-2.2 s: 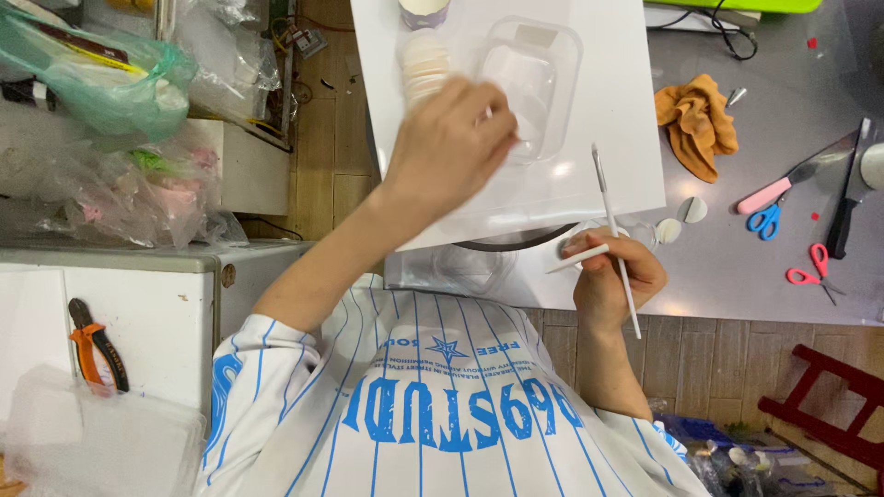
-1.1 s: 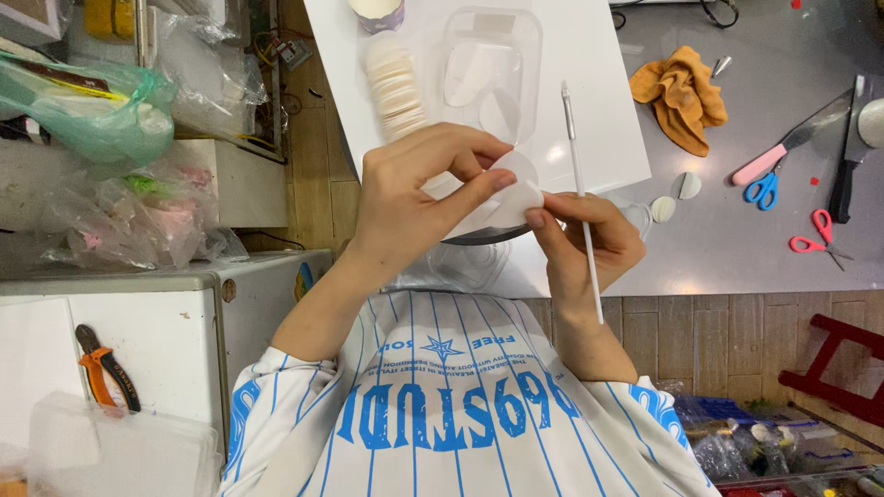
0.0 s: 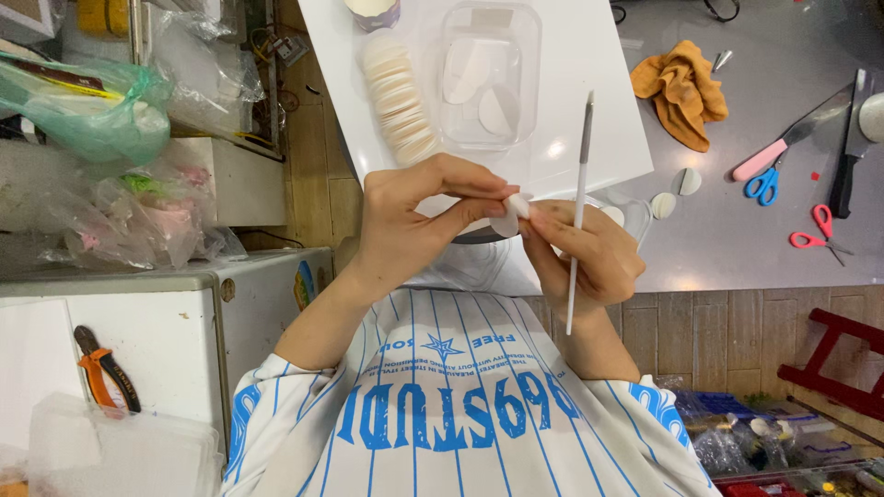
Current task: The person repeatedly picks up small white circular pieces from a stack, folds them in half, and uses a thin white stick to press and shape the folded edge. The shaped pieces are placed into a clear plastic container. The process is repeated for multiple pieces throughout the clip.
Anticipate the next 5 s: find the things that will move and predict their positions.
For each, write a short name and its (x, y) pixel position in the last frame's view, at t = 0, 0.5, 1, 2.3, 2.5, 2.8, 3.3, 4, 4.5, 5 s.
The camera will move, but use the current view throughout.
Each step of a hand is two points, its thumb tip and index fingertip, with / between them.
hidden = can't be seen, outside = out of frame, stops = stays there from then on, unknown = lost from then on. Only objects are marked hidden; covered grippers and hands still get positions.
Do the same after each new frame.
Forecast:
thin white brush: (579, 214) (575, 219) (563, 204) (586, 221) (565, 212) (556, 224) (557, 224) (574, 235) (709, 205) (728, 177)
folded white paper circle bundle: (510, 214) (522, 233) (525, 241) (523, 233) (525, 250) (522, 252) (517, 249) (529, 251) (697, 179) (671, 187)
left hand: (496, 203)/(497, 182) (512, 234)/(509, 214) (519, 255)/(518, 199) (520, 250)/(525, 197) (519, 279)/(524, 214) (501, 307)/(511, 220) (497, 296)/(510, 220) (519, 295)/(519, 214) (414, 223)/(405, 194) (431, 205)/(419, 201)
right hand: (522, 217)/(537, 215) (502, 266)/(529, 231) (534, 220)/(549, 217) (531, 231)/(554, 227) (541, 280)/(557, 241) (545, 279)/(552, 249) (545, 280)/(551, 246) (548, 268)/(569, 254) (712, 179)/(701, 190) (720, 210)/(699, 174)

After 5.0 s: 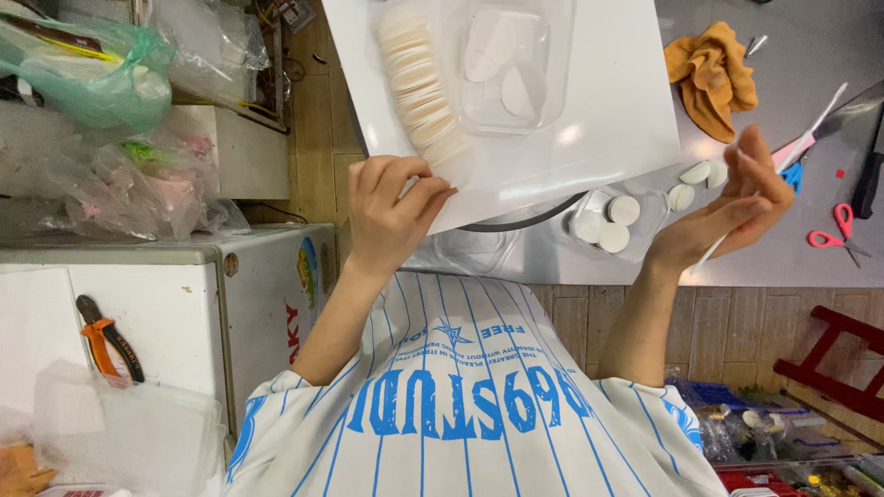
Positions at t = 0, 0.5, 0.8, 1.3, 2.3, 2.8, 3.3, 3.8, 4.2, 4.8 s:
thin white brush: (773, 173) (565, 208) (585, 199) (591, 205) (570, 209) (570, 208) (570, 209) (569, 208) (569, 208) (580, 203)
white paper circle: hidden (481, 208) (518, 201) (531, 202) (510, 201) (512, 199) (510, 199) (510, 198) (510, 198) (521, 196)
left hand: (453, 189)/(441, 184) (464, 213)/(458, 209) (507, 153)/(489, 121) (491, 33)/(488, 39) (511, 50)/(514, 52) (526, 49)/(526, 56) (518, 62)/(516, 64) (522, 74)/(512, 61) (514, 42)/(514, 52) (539, 78)/(554, 68)
right hand: (762, 208)/(741, 167) (511, 236)/(530, 207) (540, 204)/(541, 189) (552, 205)/(553, 191) (530, 204)/(533, 191) (532, 203)/(533, 190) (532, 202)/(533, 189) (532, 202)/(532, 189) (530, 203)/(532, 190) (538, 198)/(543, 186)

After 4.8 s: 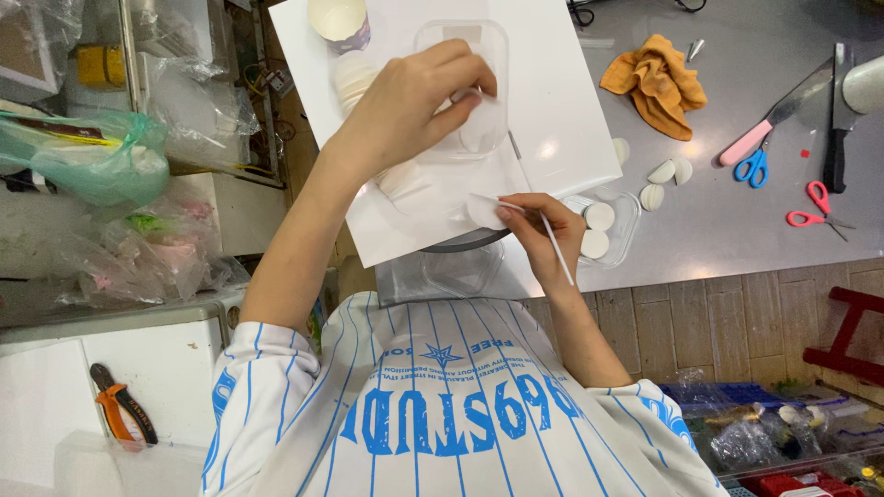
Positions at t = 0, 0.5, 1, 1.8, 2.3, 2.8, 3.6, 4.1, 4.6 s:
thin white brush: (540, 210) (537, 213) (556, 204) (546, 207) (551, 200) (552, 212) (547, 209) (542, 208) (555, 198)
white paper circle: (485, 211) (479, 216) (498, 214) (482, 207) (503, 202) (501, 222) (517, 228) (510, 248) (516, 209)
white paper circle: (477, 97) (485, 194) (494, 200) hidden hidden hidden hidden hidden hidden
left hand: (471, 104)/(482, 94) (472, 193)/(476, 154) (480, 208)/(476, 172) (485, 204)/(503, 173) (483, 218)/(489, 158) (478, 239)/(493, 189) (490, 238)/(501, 203) (478, 242)/(491, 223) (485, 240)/(498, 211)
right hand: (500, 210)/(504, 199) (500, 215)/(504, 203) (508, 205)/(518, 193) (512, 209)/(510, 205) (519, 202)/(521, 195) (528, 219)/(525, 215) (559, 234)/(541, 226) (556, 240)/(536, 236) (541, 224)/(534, 196)

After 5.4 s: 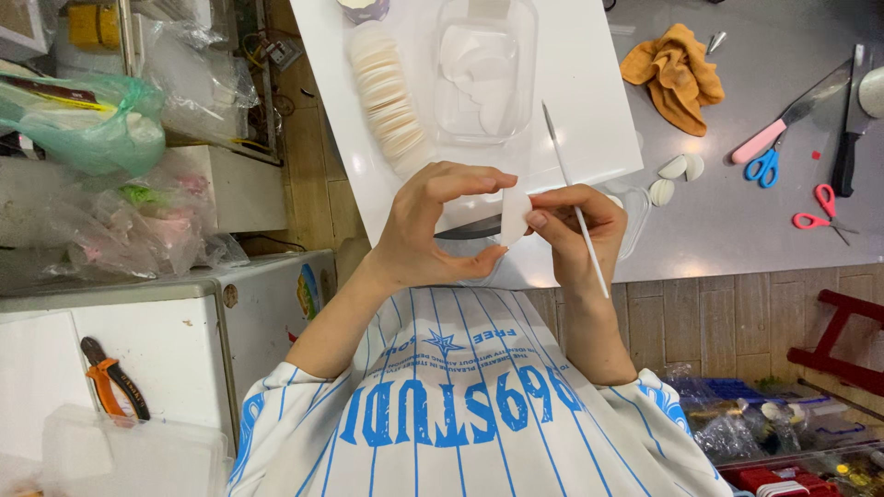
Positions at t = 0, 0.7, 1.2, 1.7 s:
thin white brush: (575, 200) (501, 232) hidden hidden
white paper circle: (515, 214) (441, 229) (375, 241) (354, 219)
left hand: (503, 245)/(488, 184) (420, 255)/(434, 217) (347, 260)/(365, 237) (324, 241)/(344, 223)
right hand: (538, 213)/(542, 200) (457, 242)/(452, 236) unknown

